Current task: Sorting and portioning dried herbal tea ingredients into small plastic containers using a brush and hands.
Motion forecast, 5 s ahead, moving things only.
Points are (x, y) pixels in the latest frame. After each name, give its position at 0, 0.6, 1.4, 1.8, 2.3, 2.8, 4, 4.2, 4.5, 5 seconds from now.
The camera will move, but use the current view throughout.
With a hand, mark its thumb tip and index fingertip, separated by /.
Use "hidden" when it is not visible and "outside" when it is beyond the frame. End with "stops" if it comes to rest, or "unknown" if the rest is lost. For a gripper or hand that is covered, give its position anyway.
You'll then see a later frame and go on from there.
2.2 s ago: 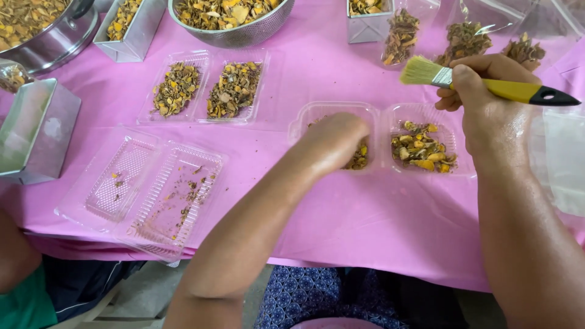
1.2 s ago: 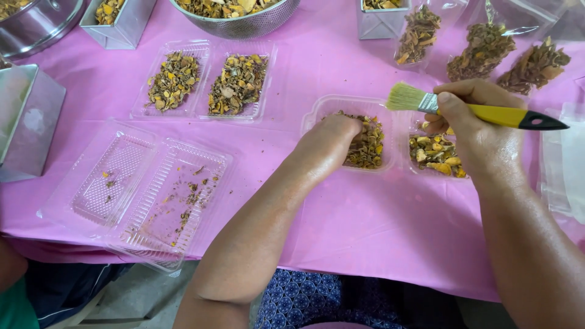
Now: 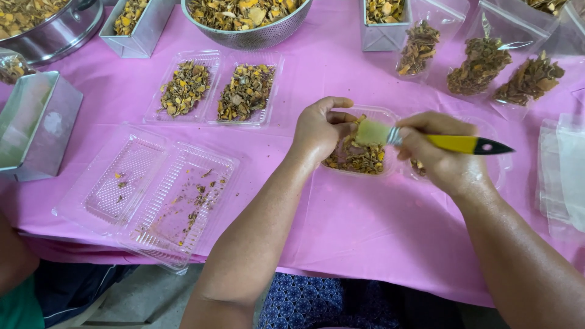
yellow-handled paintbrush: (434, 141) (438, 142) (453, 131) (455, 126) (466, 117) (442, 127) (463, 78) (465, 73) (483, 89) (493, 103)
dried yellow-brown herb slice: (360, 120) (366, 114) (367, 110) (365, 127) (370, 124) (376, 120) hidden hidden hidden hidden
left hand: (356, 127)/(353, 106) (361, 123)/(356, 99) (361, 121)/(361, 102) (363, 129)/(370, 97) (362, 127)/(392, 107) (371, 119)/(387, 102) (398, 109)/(424, 83) (302, 174)/(318, 170) (266, 219)/(270, 220) (271, 217)/(275, 216)
right hand: (403, 134)/(396, 129) (406, 140)/(396, 139) (420, 121)/(413, 117) (421, 123)/(411, 123) (434, 111)/(426, 116) (415, 125)/(406, 128) unknown

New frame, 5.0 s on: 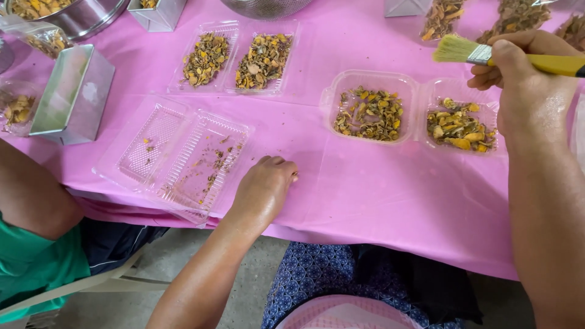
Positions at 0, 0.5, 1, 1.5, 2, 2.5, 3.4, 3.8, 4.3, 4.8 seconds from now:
yellow-handled paintbrush: (523, 61) (494, 75) (566, 47) (562, 48) (547, 52) (546, 55) (525, 64) (517, 69) (476, 87) (451, 111)
left hand: (285, 182)/(289, 182) (361, 100)/(365, 96) (433, 84)/(428, 82) (435, 166)/(435, 167) (426, 152)/(439, 154) (363, 113)/(378, 114) (374, 117)/(373, 110) (368, 103)/(376, 83) (375, 92)/(379, 75) (375, 86)/(378, 75)
right hand: (501, 45)/(491, 47) (462, 62)/(454, 61) (533, 29)/(523, 32) (534, 28)/(526, 31) (522, 36)/(514, 37) (520, 38)/(509, 41) (499, 47)/(489, 46) (486, 55)/(476, 50) (441, 78)/(433, 74) (422, 102)/(413, 97)

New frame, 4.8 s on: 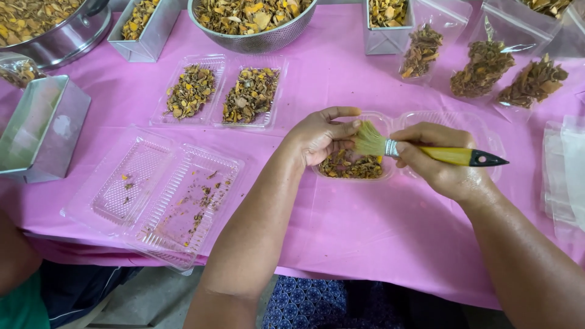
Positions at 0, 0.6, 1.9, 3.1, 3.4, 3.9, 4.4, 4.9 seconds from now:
yellow-handled paintbrush: (431, 153) (451, 144) (467, 134) (446, 137) (443, 140) (516, 99) (512, 110) (508, 106)
dried yellow-brown herb slice: (359, 125) (363, 121) (363, 122) (376, 131) (371, 123) hidden hidden hidden
left hand: (357, 124)/(359, 113) (359, 123)/(363, 112) (362, 133)/(366, 62) (364, 135)/(384, 79) (364, 132)/(371, 71) (413, 140)/(435, 136) (390, 132)/(422, 124) (348, 171)/(361, 166)
right hand: (404, 143)/(395, 138) (414, 136)/(407, 126) (433, 120)/(424, 114) (423, 128)/(413, 130) (415, 132)/(408, 130) (492, 84)/(486, 88) (476, 106)/(469, 111) (484, 97)/(472, 96)

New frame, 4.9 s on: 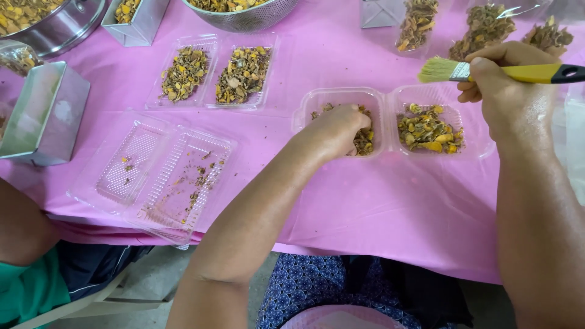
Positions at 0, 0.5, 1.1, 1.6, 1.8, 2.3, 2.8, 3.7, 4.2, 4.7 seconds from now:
yellow-handled paintbrush: (505, 72) (478, 86) (427, 121) (429, 120) (420, 134) (438, 117) (421, 125) (435, 103) (431, 115) (410, 125)
dried yellow-brown herb slice: hidden hidden (342, 106) (347, 111) (349, 107) (349, 104) (347, 100) (349, 96) (346, 97) hidden
left hand: (342, 148)/(355, 143) (337, 124)/(357, 112) (343, 110)/(344, 81) (347, 117)/(351, 88) (348, 114)/(349, 88) (344, 109)/(345, 87) (346, 107)/(345, 85) (349, 100)/(343, 65) (345, 100)/(339, 77) (347, 117)/(342, 81)
right hand: (480, 64)/(468, 63) (444, 79)/(434, 77) (392, 112)/(386, 108) (391, 111)/(388, 103) (383, 126)/(378, 124) (400, 108)/(395, 98) (392, 117)/(384, 113) (406, 100)/(397, 102) (396, 104)/(391, 97) (382, 114)/(378, 108)

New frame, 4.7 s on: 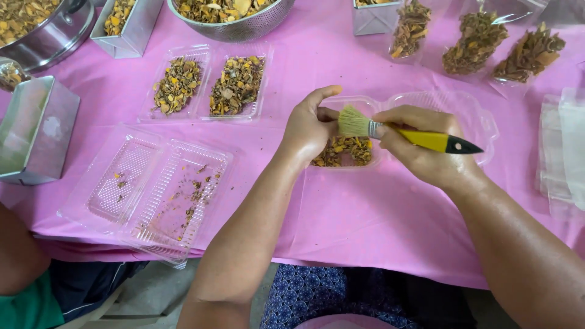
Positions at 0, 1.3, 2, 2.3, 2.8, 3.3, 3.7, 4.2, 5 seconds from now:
yellow-handled paintbrush: (411, 136) (510, 83) (486, 89) (484, 93) (452, 115) (443, 120) (447, 120) (433, 128) (423, 138)
dried yellow-brown herb slice: hidden hidden hidden hidden hidden (351, 123) (350, 112) (352, 112) (353, 106)
left hand: (346, 127)/(339, 91) (418, 108)/(446, 101) (362, 165)/(367, 152) (366, 148)/(362, 149) (352, 138)/(356, 129) (350, 126)/(353, 127) (351, 117)/(352, 114) (354, 116)/(355, 112) (355, 111)/(356, 107)
right hand: (383, 125)/(378, 119) (492, 63)/(479, 63) (466, 75)/(456, 72) (463, 76)/(453, 73) (416, 104)/(409, 99) (408, 111)/(399, 108) (409, 108)/(402, 103) (398, 121)/(391, 114) (396, 130)/(385, 127)

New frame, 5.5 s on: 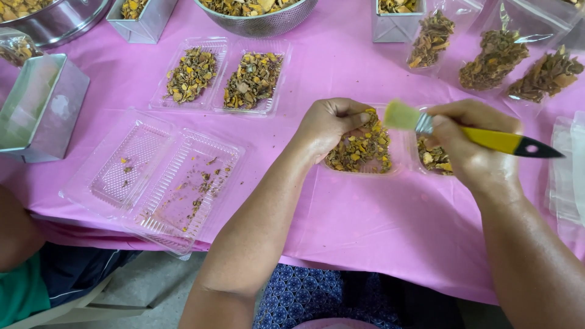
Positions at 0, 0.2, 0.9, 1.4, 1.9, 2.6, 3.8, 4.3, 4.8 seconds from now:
yellow-handled paintbrush: (473, 134) (448, 140) (464, 128) (463, 121) (478, 117) (540, 91) (461, 111) (461, 122) (446, 132)
dried yellow-brown herb slice: (370, 112) (367, 112) (368, 113) (370, 121) (379, 127) hidden hidden hidden hidden
left hand: (370, 118)/(373, 113) (368, 118)/(373, 111) (367, 117)/(371, 112) (367, 125)/(372, 118) (374, 131)/(376, 129) (430, 138)/(429, 131) (359, 127)/(346, 130) (354, 129)/(368, 126) (360, 120)/(366, 116)
right hand: (436, 119)/(427, 113) (418, 129)/(411, 121) (427, 118)/(420, 112) (432, 112)/(424, 111) (444, 108)/(435, 111) (518, 76)/(514, 77) (431, 97)/(422, 96) (429, 109)/(422, 104) (415, 122)/(406, 118)

